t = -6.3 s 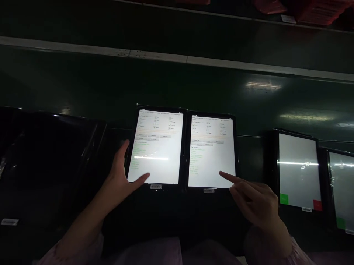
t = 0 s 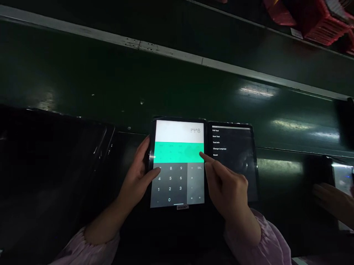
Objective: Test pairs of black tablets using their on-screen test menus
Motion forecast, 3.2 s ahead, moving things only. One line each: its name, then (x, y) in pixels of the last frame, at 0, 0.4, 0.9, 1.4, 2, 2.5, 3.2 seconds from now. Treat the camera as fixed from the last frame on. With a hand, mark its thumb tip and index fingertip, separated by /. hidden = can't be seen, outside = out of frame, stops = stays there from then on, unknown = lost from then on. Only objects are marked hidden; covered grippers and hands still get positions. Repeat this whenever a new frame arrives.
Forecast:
left hand: (162, 161)/(152, 135) (156, 161)/(151, 137) (154, 152)/(151, 133) (160, 134)/(157, 116) (163, 136)/(159, 116) (157, 134)/(156, 116) (156, 131)/(153, 116)
right hand: (205, 164)/(192, 160) (201, 161)/(191, 162) (238, 149)/(227, 160) (263, 150)/(246, 150) (253, 154)/(236, 158) (225, 161)/(213, 162) (243, 143)/(230, 141)

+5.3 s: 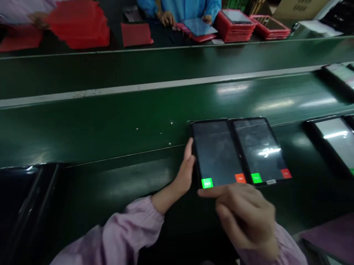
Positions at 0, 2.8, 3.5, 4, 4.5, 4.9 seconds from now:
black tablet: (217, 153) (244, 154) stops
black tablet: (262, 151) (283, 151) stops
black tablet: hidden (88, 179) (87, 177) (90, 179) (98, 180) (104, 181)
left hand: (189, 150)/(190, 136) (96, 168)/(94, 150) (120, 139)/(119, 131) (107, 139)/(108, 129) unknown
right hand: (215, 196)/(213, 216) (177, 171)/(183, 153) (176, 155)/(184, 138) (178, 156)/(191, 138) (176, 165)/(187, 147) (174, 165)/(184, 149)

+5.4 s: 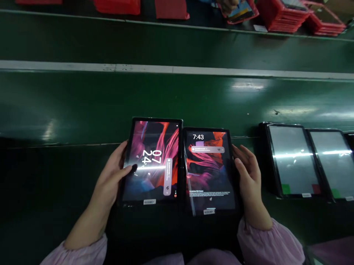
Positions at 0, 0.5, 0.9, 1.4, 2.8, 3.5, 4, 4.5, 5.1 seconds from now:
left hand: (134, 161)/(125, 140) (130, 160)/(123, 137) (147, 161)/(123, 133) (137, 159)/(123, 138) (136, 160)/(125, 141) (139, 152)/(124, 134) (143, 177)/(120, 147) (148, 172)/(124, 140) (144, 125)/(129, 112)
right hand: (233, 157)/(237, 147) (237, 168)/(234, 169) (233, 174)/(225, 180) (231, 175)/(226, 181) (226, 193)/(232, 214) (226, 191)/(233, 213) (227, 189)/(233, 210) (230, 189)/(235, 209) (232, 189)/(238, 210)

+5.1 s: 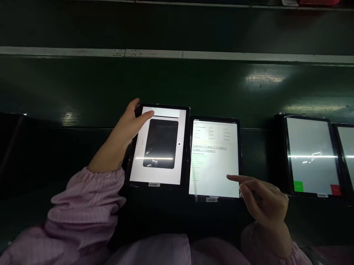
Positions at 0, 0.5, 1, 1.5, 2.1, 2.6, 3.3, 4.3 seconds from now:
left hand: (152, 111)/(138, 98) (145, 111)/(132, 96) (151, 114)/(139, 96) (153, 111)/(142, 94) (139, 156)/(126, 130) (139, 159)/(122, 129) (132, 173)/(128, 138) (135, 172)/(123, 136)
right hand: (239, 178)/(243, 199) (240, 179)/(245, 200) (236, 183)/(239, 204) (235, 193)/(237, 211) (227, 189)/(228, 203) (227, 198)/(227, 215) (197, 205)/(204, 221) (204, 203)/(207, 216)

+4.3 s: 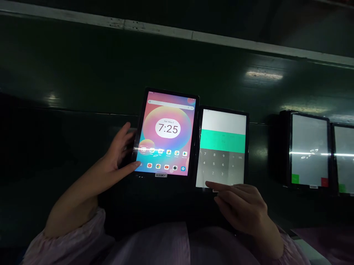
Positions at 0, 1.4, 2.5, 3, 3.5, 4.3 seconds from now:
left hand: (143, 160)/(127, 122) (128, 130)/(124, 123) unknown
right hand: (217, 191)/(218, 203) (249, 148)/(236, 149) (253, 152)/(238, 147) (246, 150)/(233, 143) (181, 136)/(177, 133) (159, 147)/(158, 150)

